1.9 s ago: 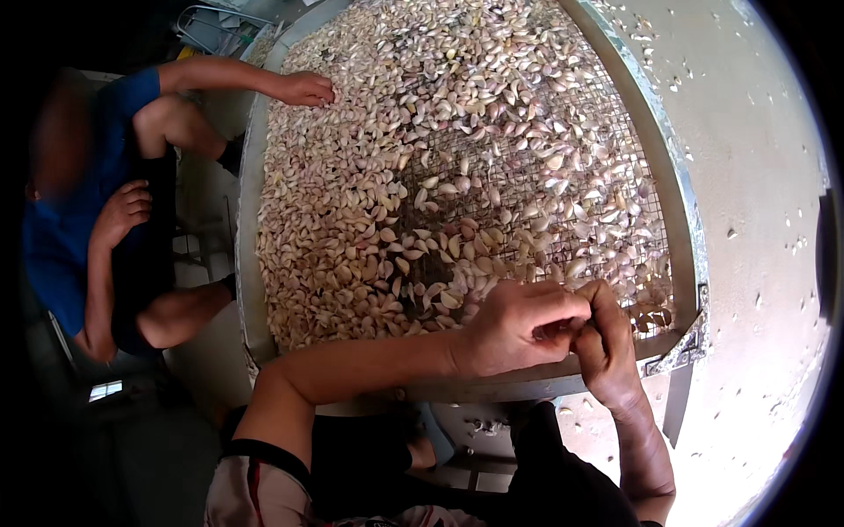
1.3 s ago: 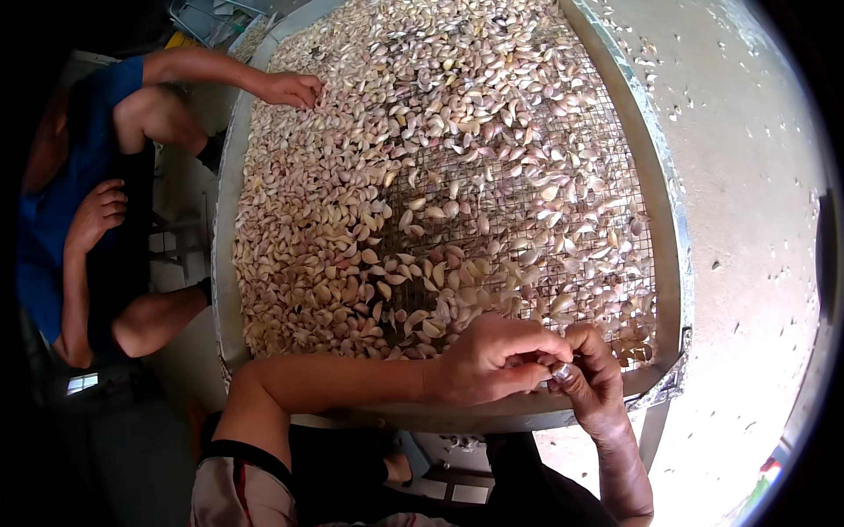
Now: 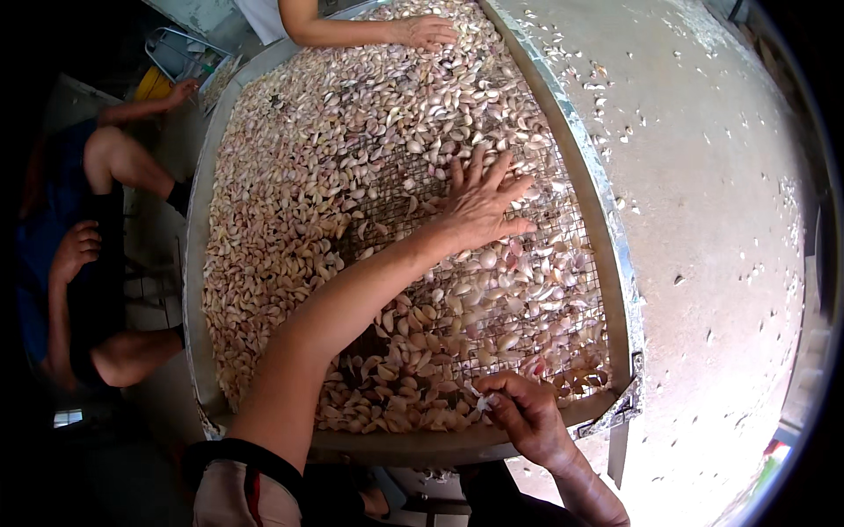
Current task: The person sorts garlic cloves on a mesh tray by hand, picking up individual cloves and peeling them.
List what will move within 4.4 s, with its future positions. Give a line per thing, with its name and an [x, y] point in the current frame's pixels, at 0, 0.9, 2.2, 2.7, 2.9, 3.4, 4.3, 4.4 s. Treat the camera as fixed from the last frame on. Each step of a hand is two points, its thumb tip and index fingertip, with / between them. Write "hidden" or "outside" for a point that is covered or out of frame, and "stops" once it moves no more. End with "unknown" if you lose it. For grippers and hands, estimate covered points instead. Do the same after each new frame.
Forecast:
papery garlic skin: [484, 401] [470, 406] [473, 403] [538, 351] [541, 367] [550, 374] [541, 387] [544, 388]
pale garlic clove: hidden hidden hidden [532, 306] [518, 364] [518, 368] [518, 376] hidden
left hand: [531, 227]/[527, 181] [520, 282]/[527, 235] [523, 228]/[538, 222] [524, 300]/[532, 296] [510, 361]/[520, 354] [510, 380]/[537, 375] stops
right hand: [489, 397]/[479, 391] [484, 404]/[475, 391] [483, 407]/[474, 384] [533, 368]/[536, 350] [521, 371]/[527, 354] [528, 381]/[527, 359] [528, 385]/[522, 366] [528, 387]/[522, 366]

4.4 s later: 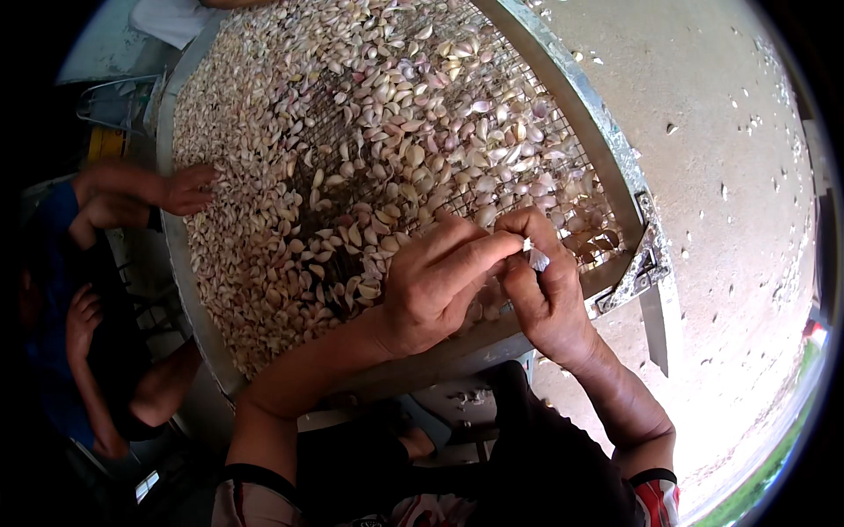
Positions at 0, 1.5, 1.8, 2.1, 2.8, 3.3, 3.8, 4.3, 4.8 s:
slender garlic clove: hidden hidden hidden [478, 173] [515, 245] [495, 250] [622, 266] hidden hidden
left hand: [487, 257]/[511, 241] [511, 160]/[519, 150] [485, 149]/[497, 142] [456, 171]/[462, 160] [490, 246]/[504, 237] [472, 228]/[473, 209] [449, 241]/[460, 236] [537, 146]/[547, 133] [438, 146]/[424, 96]
right hand: [517, 262]/[501, 236] [461, 301]/[463, 294] [464, 297]/[460, 285] [500, 250]/[501, 230] [509, 258]/[509, 238] [514, 245]/[516, 246] [628, 270]/[643, 279] [707, 150]/[691, 143] [673, 145]/[653, 132]

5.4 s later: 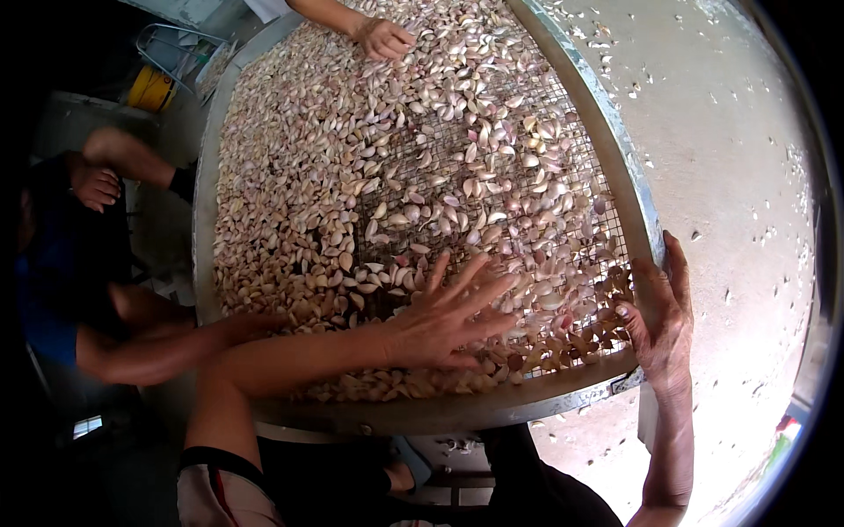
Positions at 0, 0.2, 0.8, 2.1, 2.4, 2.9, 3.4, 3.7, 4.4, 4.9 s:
pinkish garlic clove: hidden hidden hidden hidden hidden [429, 274] [483, 328] [490, 326] [486, 345] [483, 359]
left hand: [481, 369]/[511, 314] [439, 263]/[444, 232] [450, 128]/[450, 113] [417, 223]/[420, 217] [446, 196]/[449, 191] [421, 281]/[428, 271] [472, 344]/[479, 308] [476, 336]/[482, 316] [475, 355]/[478, 353] [472, 362]/[475, 356]
right hand: [615, 309]/[644, 248] [613, 297]/[638, 255] [612, 295]/[632, 266] [630, 288]/[638, 257] [629, 284]/[636, 257] [598, 308]/[595, 285] [493, 341]/[491, 305] [500, 335]/[496, 316] [489, 365]/[484, 343] [503, 355]/[496, 354]

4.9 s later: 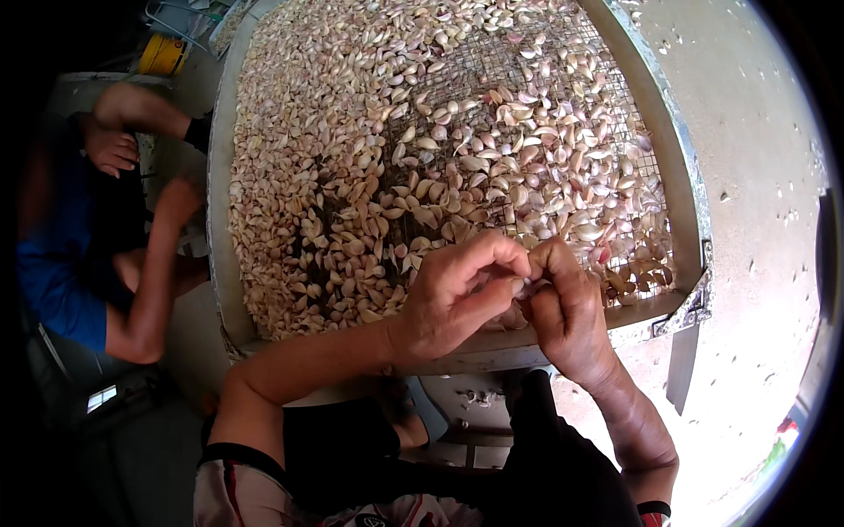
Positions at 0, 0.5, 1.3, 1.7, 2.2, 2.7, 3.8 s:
white garlic clove: hidden [447, 202] [466, 193] [526, 251] [568, 283] hidden hidden
left hand: [514, 287]/[519, 278] [445, 202]/[452, 188] [454, 190]/[463, 190] [511, 255]/[519, 248] [554, 306]/[554, 284] [415, 201]/[418, 181] [451, 215]/[467, 211]
right hand: [546, 285]/[541, 280] [629, 253]/[632, 243] [589, 258]/[571, 242] [530, 268]/[530, 252] [567, 274]/[549, 272] [773, 264]/[764, 233] [614, 280]/[601, 268]

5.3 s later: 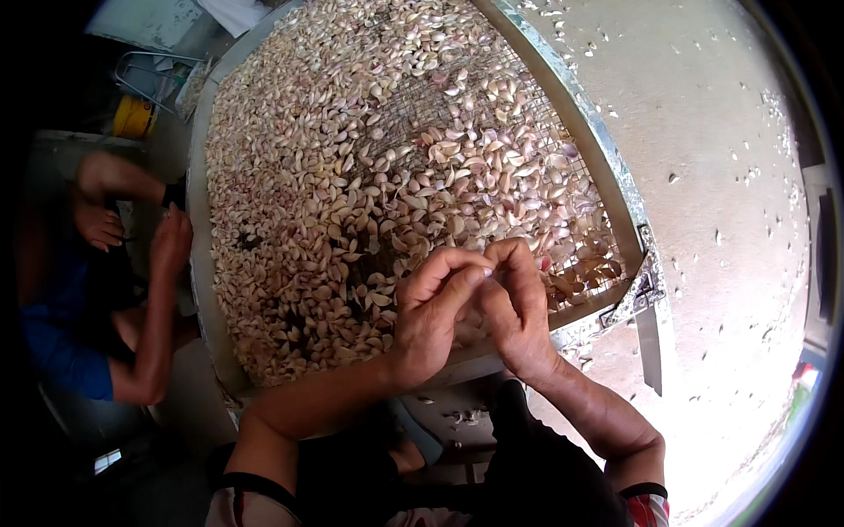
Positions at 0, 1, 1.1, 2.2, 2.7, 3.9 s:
small pale garlic clove: [488, 271] [486, 268] [484, 268] [576, 298] hidden hidden
left hand: [474, 269]/[486, 264] [476, 274]/[488, 261] [474, 277]/[481, 264] [434, 284]/[438, 287] [391, 201]/[393, 197] [446, 294]/[448, 269]
right hand: [484, 284]/[486, 267] [487, 281]/[488, 253] [486, 283]/[488, 254] [569, 290]/[556, 300] [701, 251]/[699, 237] [651, 254]/[632, 275]

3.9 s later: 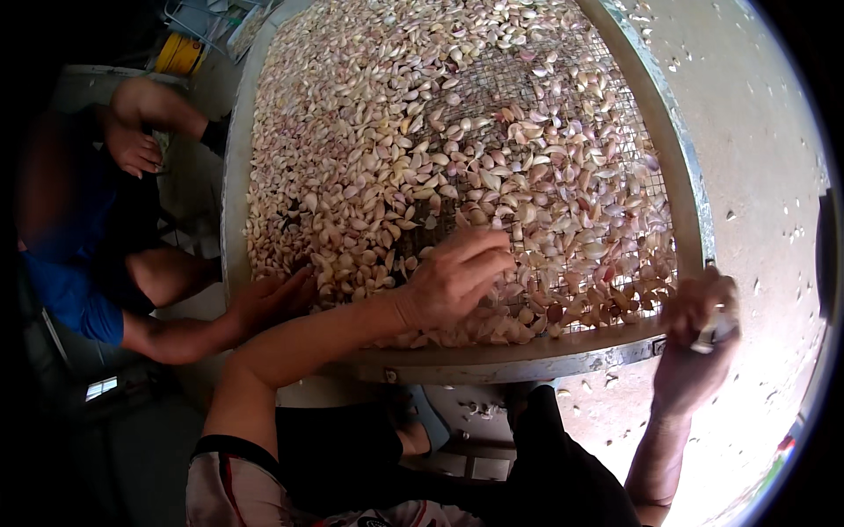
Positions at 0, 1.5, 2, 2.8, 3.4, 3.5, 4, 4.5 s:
left hand: [505, 284]/[516, 259] [459, 187]/[467, 174] [376, 173]/[377, 164] [509, 216]/[504, 215] [532, 215]/[541, 203] [532, 211]/[540, 203] [553, 238]/[568, 220] [589, 157]/[589, 120]
right hand: [721, 296]/[700, 311] [729, 299]/[720, 290] stops

